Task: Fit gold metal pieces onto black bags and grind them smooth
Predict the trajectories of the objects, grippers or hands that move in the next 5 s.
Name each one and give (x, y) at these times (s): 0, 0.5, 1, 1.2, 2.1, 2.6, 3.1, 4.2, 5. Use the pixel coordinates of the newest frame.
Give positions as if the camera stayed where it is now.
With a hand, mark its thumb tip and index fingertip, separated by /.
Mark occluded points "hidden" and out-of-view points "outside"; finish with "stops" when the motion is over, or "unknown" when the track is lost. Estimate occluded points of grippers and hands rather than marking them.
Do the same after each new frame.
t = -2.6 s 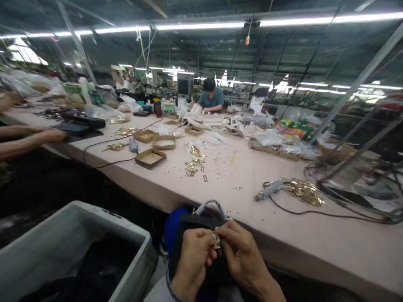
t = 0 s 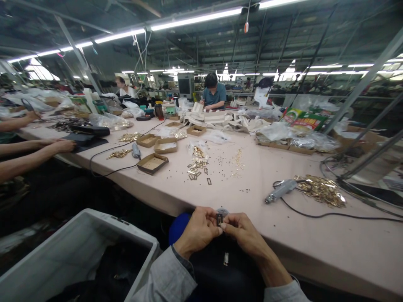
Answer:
black bag with wrapped handle: (220, 264) (221, 266) (219, 264) (219, 264) (220, 266) (219, 263) (214, 266) (210, 238) (207, 225)
gold clasp frame: (219, 220) (220, 222) (220, 220) (220, 220) (220, 221) (219, 221) (211, 227) (205, 220) (200, 211)
left hand: (222, 231)/(222, 224) (218, 226)/(221, 222) (216, 226)/(219, 225) (217, 226)/(220, 225) (218, 229)/(221, 225) (216, 229)/(221, 224) (208, 235)/(212, 232) (203, 225)/(207, 228) (197, 216)/(200, 217)
right hand: (221, 225)/(227, 232) (221, 227)/(228, 233) (221, 226)/(226, 233) (222, 216)/(228, 232) (223, 226)/(227, 233) (223, 231)/(224, 235) (239, 250)/(228, 243) (208, 203)/(211, 212) (209, 182)/(207, 181)

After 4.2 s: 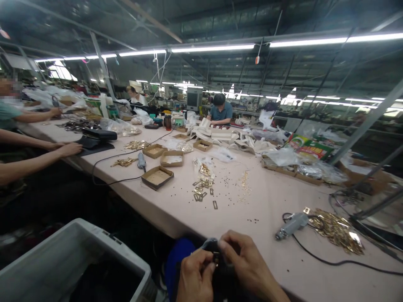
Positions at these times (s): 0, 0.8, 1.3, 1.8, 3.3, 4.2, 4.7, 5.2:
black bag with wrapped handle: (224, 285) (217, 264) (217, 270) (214, 292) (221, 297) (224, 288) (219, 295) (227, 296)
gold clasp frame: (216, 258) (208, 244) (208, 244) (208, 245) hidden hidden hidden hidden
gold rectangular backing plate: hidden hidden (207, 210) (213, 243) (210, 246) (211, 244) (212, 242) (218, 242)
left hand: (214, 265)/(218, 270) (206, 250)/(209, 252) (205, 250)/(208, 252) (206, 250)/(210, 249) (211, 247)/(215, 251) (210, 243)/(215, 244) (211, 245)/(215, 244) (217, 241)/(216, 246)
right hand: (222, 239)/(224, 249) (216, 206)/(214, 204) (210, 213)/(209, 212) (214, 239)/(213, 245) (210, 237)/(208, 240) (213, 235)/(208, 241) (212, 236)/(208, 236) (215, 237)/(212, 236)

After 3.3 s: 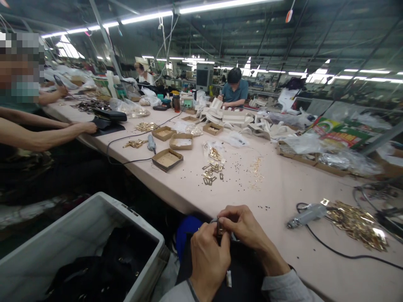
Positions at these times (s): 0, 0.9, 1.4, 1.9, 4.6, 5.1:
black bag with wrapped handle: (230, 275) (233, 267) (228, 274) (237, 276) hidden hidden
gold rectangular backing plate: (220, 228) (221, 227) (222, 225) (228, 226) hidden hidden
gray corded rotary tool: (308, 216) (308, 216) (308, 216) (308, 216) (290, 187) (290, 188)
right hand: (220, 220)/(218, 223) (224, 219)/(218, 223) (223, 219)/(218, 220) (226, 221)/(222, 220) (290, 180)/(292, 182) (291, 181)/(293, 183)

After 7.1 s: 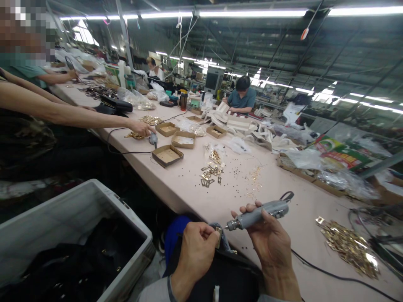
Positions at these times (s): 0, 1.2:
gray corded rotary tool: (258, 216) (268, 223)
right hand: (266, 211)/(261, 206) (249, 235)/(256, 208)

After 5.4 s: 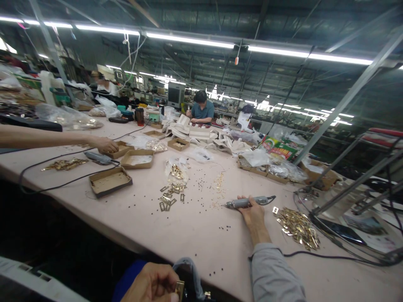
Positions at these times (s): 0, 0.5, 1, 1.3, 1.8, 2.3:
gray corded rotary tool: (247, 202) (248, 202) (251, 203) (250, 226) (231, 261) (230, 261)
right hand: (250, 194)/(251, 199) (250, 195)/(250, 198) (255, 196)/(256, 198) (257, 216)/(252, 213) (229, 257)/(234, 237) (225, 258)/(232, 237)

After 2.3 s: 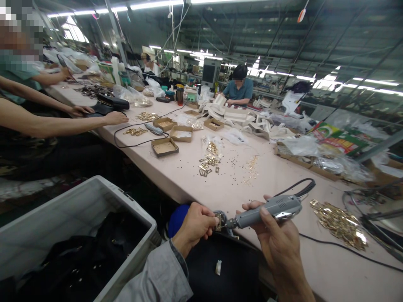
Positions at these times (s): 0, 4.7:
black bag with wrapped handle: (219, 267) outside
left hand: (218, 221)/(216, 225) outside/(28, 299)

